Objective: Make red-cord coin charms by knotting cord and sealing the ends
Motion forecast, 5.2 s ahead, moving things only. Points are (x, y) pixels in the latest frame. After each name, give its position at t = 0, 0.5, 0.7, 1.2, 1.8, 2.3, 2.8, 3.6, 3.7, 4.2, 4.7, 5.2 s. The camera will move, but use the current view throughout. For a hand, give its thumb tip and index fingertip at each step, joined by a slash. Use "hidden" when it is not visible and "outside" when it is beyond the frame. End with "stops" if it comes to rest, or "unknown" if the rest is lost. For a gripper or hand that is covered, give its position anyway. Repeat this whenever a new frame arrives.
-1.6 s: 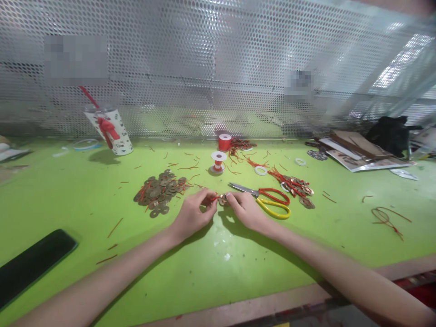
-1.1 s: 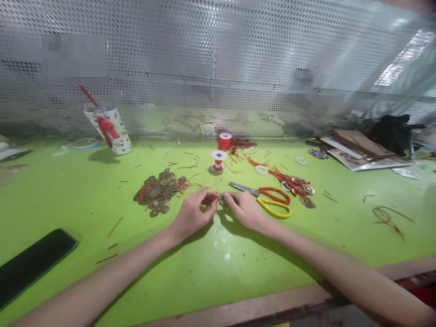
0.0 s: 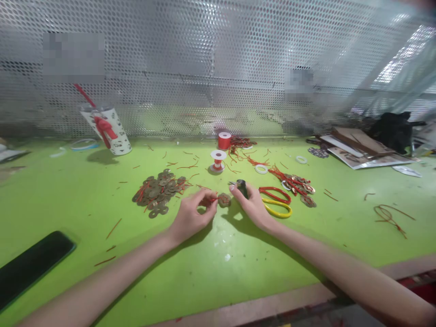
green lighter: (241, 189) (239, 198) (241, 196) (238, 196) (233, 199) (230, 200) (234, 195) (234, 200) (234, 197) (235, 201) (238, 200) (240, 197)
right hand: (230, 186)/(236, 198) (223, 195)/(222, 197) (227, 193)/(224, 190) (222, 193)/(224, 203) (220, 197)/(223, 207) (221, 199)/(225, 206) (222, 194)/(227, 204) (222, 198)/(223, 204) (223, 194)/(225, 202) (217, 201)/(216, 204) (222, 201)/(221, 203) (224, 197)/(224, 201)

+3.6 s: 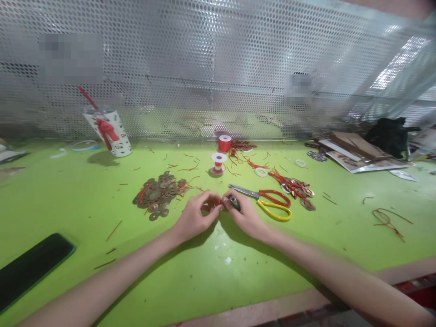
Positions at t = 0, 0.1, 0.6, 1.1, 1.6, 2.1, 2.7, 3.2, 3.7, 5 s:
coin charm with red cord: (221, 205) (222, 203) (218, 203) (218, 203) (225, 201) (231, 200) (229, 194) (232, 187) (234, 185) (216, 217)
green lighter: (234, 203) (235, 200) (236, 204) (239, 203) (241, 200) (241, 199) (249, 188) (253, 181) (255, 179) (234, 196)
left hand: (221, 206)/(222, 204) (220, 204)/(221, 203) (217, 200)/(218, 202) (220, 203)/(218, 204) (219, 202)/(219, 204) (219, 201)/(215, 203) (213, 192)/(210, 197) (217, 193)/(214, 201) (219, 198)/(217, 208) (210, 188)/(207, 196)
right hand: (223, 200)/(224, 206) (224, 197)/(226, 205) (218, 204)/(217, 206) (223, 203)/(221, 205) (225, 200)/(225, 203) (226, 204)/(225, 203) (231, 196)/(229, 194) (237, 183)/(236, 182) (239, 180)/(236, 178) (231, 202)/(228, 197)

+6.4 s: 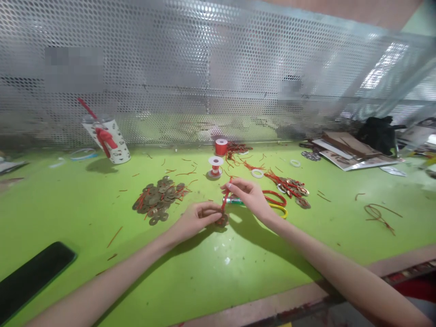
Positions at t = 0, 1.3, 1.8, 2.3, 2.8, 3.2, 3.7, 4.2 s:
coin charm with red cord: (223, 215) (215, 219) (214, 226) stops
left hand: (225, 215)/(226, 213) (226, 203)/(225, 204) (229, 207)/(229, 209) (232, 210)/(230, 213) (232, 211)/(229, 204) (231, 212)/(229, 210) (231, 211)/(230, 212) (230, 205)/(228, 210)
right hand: (226, 185)/(225, 189) (239, 175)/(239, 184) (232, 198)/(227, 197) (227, 194)/(226, 196) (223, 201)/(219, 203) (221, 202)/(220, 207) (221, 201)/(218, 204) (225, 204)/(221, 199)

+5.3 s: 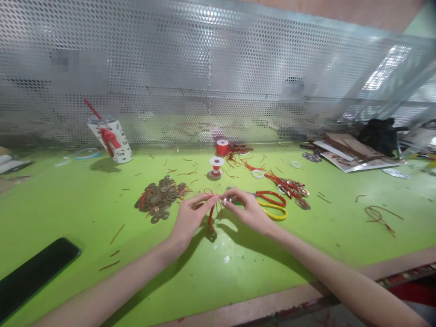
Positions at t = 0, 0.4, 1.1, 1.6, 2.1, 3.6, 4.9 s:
coin charm with red cord: (212, 229) (213, 229) (215, 218) (217, 216) (214, 217) (222, 222) (219, 213)
left hand: (222, 198)/(221, 199) (223, 200)/(223, 202) (220, 202)/(220, 204) (220, 198)/(218, 201) (223, 203)/(222, 208) (229, 211)/(228, 219) (223, 207)/(224, 209)
right hand: (222, 204)/(220, 204) (221, 211)/(217, 207) (219, 217)/(216, 221) (228, 213)/(215, 211) (218, 222)/(216, 222) (231, 195)/(224, 196) (222, 214)/(222, 221)

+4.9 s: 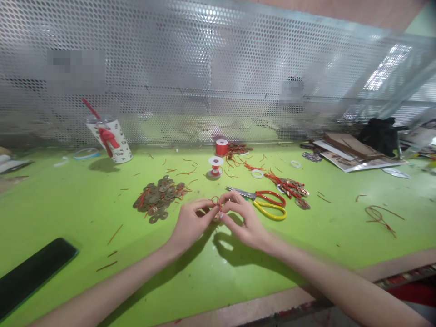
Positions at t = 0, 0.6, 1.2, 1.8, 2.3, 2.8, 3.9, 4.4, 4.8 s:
coin charm with red cord: (218, 213) (216, 214) (215, 214) (220, 213) (222, 218) (224, 217) (213, 207) (208, 213) (209, 215)
left hand: (222, 207)/(223, 209) (221, 205)/(220, 212) (221, 214)/(226, 215) (224, 215)/(226, 220) (228, 212)/(226, 218) (224, 200)/(228, 220) (214, 193)/(220, 203) (211, 184)/(212, 198) (203, 177)/(209, 182)
right hand: (221, 215)/(220, 222) (222, 215)/(222, 221) (220, 208)/(222, 214) (218, 206)/(222, 199) (225, 194)/(223, 192) (220, 199)/(218, 188) (215, 208)/(217, 208) (226, 194)/(226, 204) (235, 187)/(233, 199)

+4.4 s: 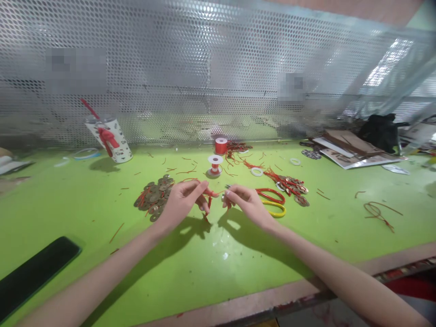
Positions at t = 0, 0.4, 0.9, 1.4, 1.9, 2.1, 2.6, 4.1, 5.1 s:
coin charm with red cord: (207, 211) (209, 213) (213, 197) (212, 194) (211, 189) (211, 198) (213, 203) (218, 215) (223, 193)
left hand: (210, 182)/(212, 196) (202, 175)/(208, 180) (194, 170)/(203, 178) (192, 169)/(202, 175) (190, 170)/(205, 174) (190, 169)/(203, 173) (199, 176)/(213, 179) (223, 197)/(228, 190) (224, 202)/(223, 209)
right hand: (225, 191)/(225, 202) (234, 185)/(232, 196) (239, 182)/(238, 192) (243, 178)/(244, 188) (241, 181)/(245, 191) (242, 178)/(246, 188) (249, 173)/(253, 186) (222, 200)/(221, 207) (236, 180)/(232, 186)

